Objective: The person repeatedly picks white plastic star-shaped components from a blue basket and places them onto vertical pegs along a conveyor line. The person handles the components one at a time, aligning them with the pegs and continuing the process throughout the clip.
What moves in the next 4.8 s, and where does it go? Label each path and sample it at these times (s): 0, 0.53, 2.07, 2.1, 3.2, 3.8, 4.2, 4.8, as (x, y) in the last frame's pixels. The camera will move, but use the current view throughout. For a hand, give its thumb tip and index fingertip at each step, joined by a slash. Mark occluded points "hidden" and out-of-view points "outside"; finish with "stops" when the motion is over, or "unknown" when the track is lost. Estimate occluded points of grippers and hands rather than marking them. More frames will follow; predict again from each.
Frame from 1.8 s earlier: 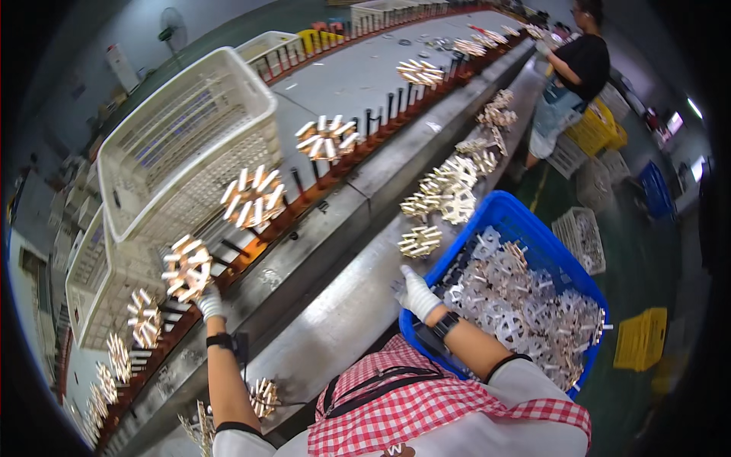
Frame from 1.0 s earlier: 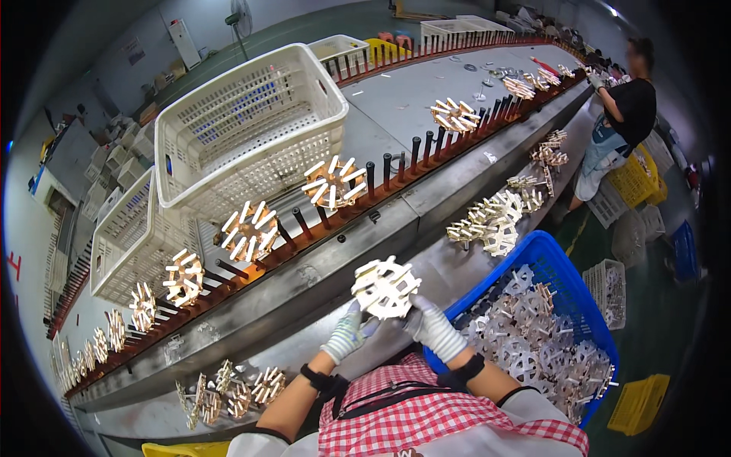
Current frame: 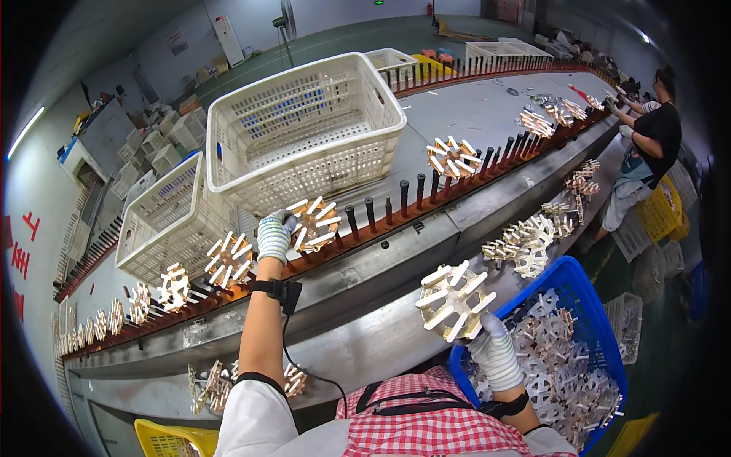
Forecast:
pale gold star disc with white sticks: (455, 302) (389, 313) (124, 257) stops
copper star disc with white sticks: hidden hidden hidden hidden (565, 356) (572, 299) (376, 154) (194, 216)
copper star disc with white sticks: hidden hidden hidden hidden hidden (565, 390) (538, 313) (435, 308)
left hand: (293, 218)/(290, 215) (385, 329)/(387, 300) (312, 309)/(302, 298) (319, 312)/(311, 299) (505, 399)/(508, 400) (542, 337)/(541, 333) (346, 259)/(342, 239) (221, 239)/(214, 233)
right hand: (490, 315)/(469, 304) (424, 317)/(406, 312) (539, 349)/(534, 348) (540, 352)/(536, 351) (519, 417)/(529, 406) (566, 397)/(571, 389) (552, 336)/(554, 324) (477, 322)/(484, 307)

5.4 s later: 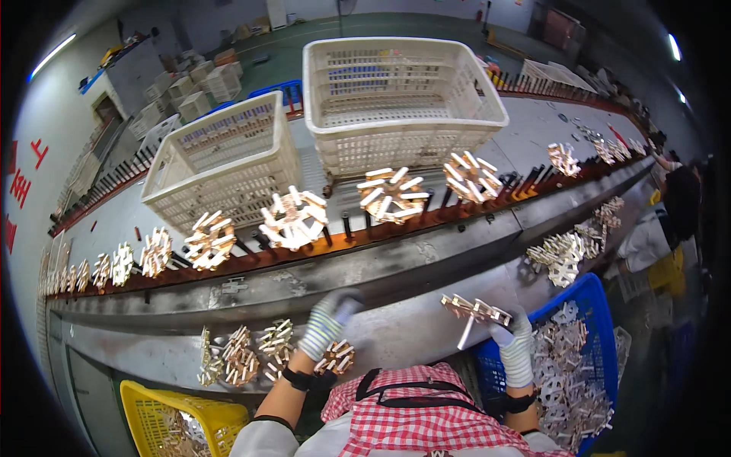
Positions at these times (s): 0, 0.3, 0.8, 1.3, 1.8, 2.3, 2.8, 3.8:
copper star disc with white sticks: (476, 311) (505, 293) (578, 271) (599, 265) (479, 175) (452, 177) (325, 213) (325, 213)
copper star disc with white sticks: hidden hidden hidden hidden hidden hidden (552, 365) (594, 348)
left hand: (354, 304)/(354, 291) (437, 327)/(446, 314) (482, 283)/(492, 279) (516, 327)/(525, 293) (442, 204)/(435, 193) (415, 199)/(416, 189) (422, 251)/(407, 240) (608, 360)/(598, 370)
right hand: (491, 327)/(498, 311) (471, 335)/(473, 320) (546, 305)/(557, 283) (543, 292)/(550, 268) (570, 301)/(575, 286) (566, 335)/(568, 327) (580, 398)/(586, 394) (616, 354)/(621, 343)

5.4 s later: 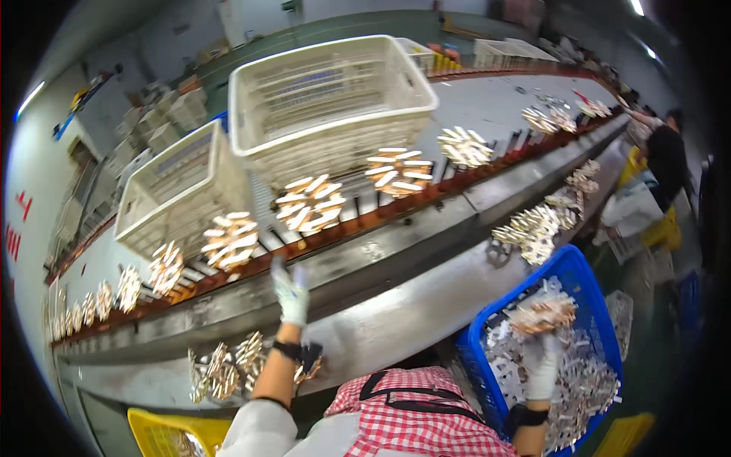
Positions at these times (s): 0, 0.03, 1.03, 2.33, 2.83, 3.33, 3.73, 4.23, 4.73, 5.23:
copper star disc with white sticks: (541, 313) (536, 308) (637, 176) (409, 150) (558, 140) stops
copper star disc with white sticks: hidden hidden hidden hidden (621, 353) (647, 313) (668, 212) (651, 185) (633, 165) (488, 132)
left hand: (295, 271)/(283, 261) (323, 275)/(310, 262) (491, 227)/(518, 234) (369, 183)/(367, 174) (475, 219)/(469, 208) (574, 283)/(572, 289) (594, 294)/(598, 291) (582, 262)/(583, 257) (556, 245)/(557, 241) (435, 167)/(431, 157)
right hand: (550, 333)/(543, 318) (539, 332)/(533, 315) (550, 271)/(553, 256) (563, 331)/(562, 331) (606, 371)/(609, 375) (626, 347)/(625, 347) (608, 286)/(606, 284) (629, 329)/(633, 326) (633, 351)/(634, 350) (617, 315)/(610, 314)

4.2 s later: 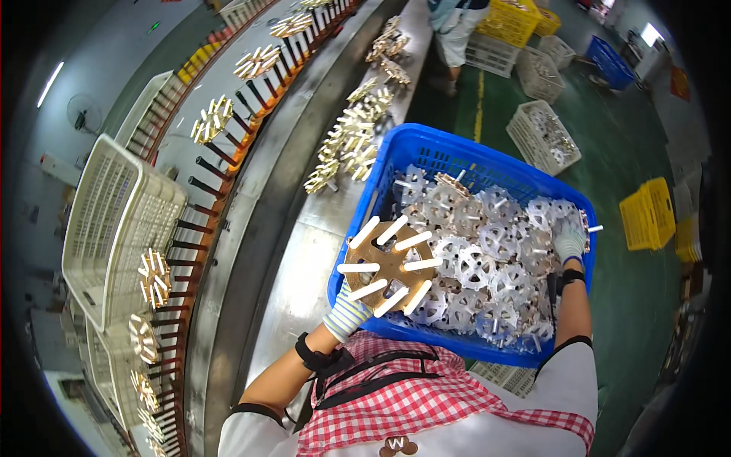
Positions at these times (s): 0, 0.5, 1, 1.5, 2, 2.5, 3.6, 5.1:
copper star disc with white sticks: (391, 266) (335, 246) (156, 254) (152, 285) outside stops
copper star disc with white sticks: hidden hidden (520, 236) (432, 244) (370, 280) (309, 270) (292, 272) (169, 318)
copper star disc with white sticks: hidden hidden hidden hidden hidden hidden (582, 248) (553, 222)
left hand: (380, 287)/(385, 266) (334, 267)/(337, 255) (188, 250)/(180, 242) (186, 282)/(179, 279) (249, 298)/(234, 285) (320, 287)/(334, 263) (304, 281)/(309, 266) (161, 341)/(159, 326)
right hand: (561, 229)/(566, 218) (580, 245)/(583, 239) (525, 239)/(515, 233) (431, 259)/(417, 256) (361, 292)/(352, 269) (360, 306)/(351, 285) (586, 253)/(592, 250) (546, 228)/(557, 222)

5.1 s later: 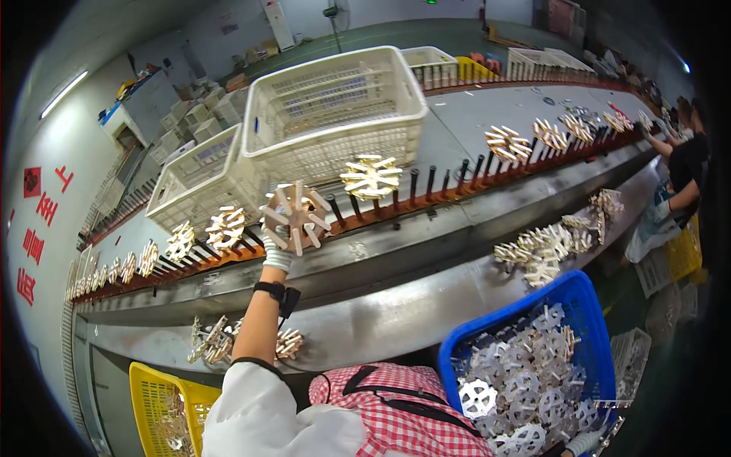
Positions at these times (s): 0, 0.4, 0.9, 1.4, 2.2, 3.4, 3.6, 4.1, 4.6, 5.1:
copper star disc with white sticks: (297, 217) (260, 228) (234, 248) (333, 191) (289, 203) (274, 205) (269, 203) (254, 210) (260, 194) (260, 194)
copper star disc with white sticks: (608, 411) (596, 366) (535, 346) (498, 361) (488, 345) (565, 265) (561, 260) (510, 256) (471, 238) (458, 226)
copper star disc with white sticks: hidden hidden hidden hidden hidden hidden hidden hidden (502, 246) (515, 240)
left hand: (267, 219)/(280, 211) (272, 227)/(276, 223) (284, 244)/(286, 235) (354, 207)/(352, 201) (302, 211)/(299, 213) (270, 226)/(270, 225) (267, 234)/(268, 223) (265, 220)/(258, 222) (291, 245)/(288, 244) (464, 262)/(464, 249)
right hand: (600, 413)/(609, 414) (585, 385)/(597, 383) (552, 373)/(552, 364) (522, 384)/(528, 371) (499, 366)/(500, 350) (532, 300)/(543, 282) (535, 295)/(548, 277) (527, 259)/(515, 250) (494, 246)/(468, 245) (499, 245)/(491, 239)

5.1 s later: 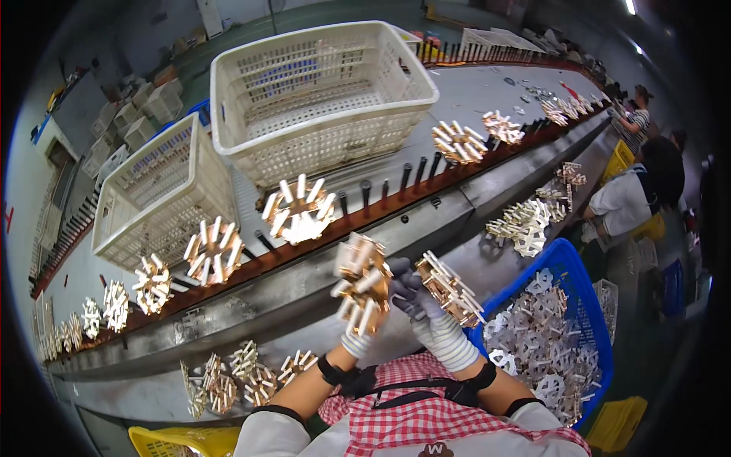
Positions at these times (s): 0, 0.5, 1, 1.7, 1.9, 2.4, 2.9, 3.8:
copper star disc with white sticks: (363, 283) (354, 179) (468, 152) stops
copper star disc with white sticks: (449, 289) (554, 264) (563, 237) (602, 227) (584, 229) (584, 190) (448, 138) (521, 141)
copper star disc with white sticks: hidden hidden hidden hidden hidden hidden (604, 364) (584, 302)
left hand: (389, 303)/(388, 283) (365, 200)/(360, 188) (490, 290)/(479, 252) (530, 251)/(520, 254) (520, 243)/(506, 246) (521, 227)/(512, 235) (411, 163)/(406, 158) (449, 161)/(446, 150)
right hand: (427, 295)/(417, 282) (510, 287)/(494, 285) (493, 289)/(494, 271) (551, 317)/(550, 309) (591, 345)/(594, 343) (591, 372)/(590, 375) (604, 367)/(602, 367) (587, 318)/(584, 314)

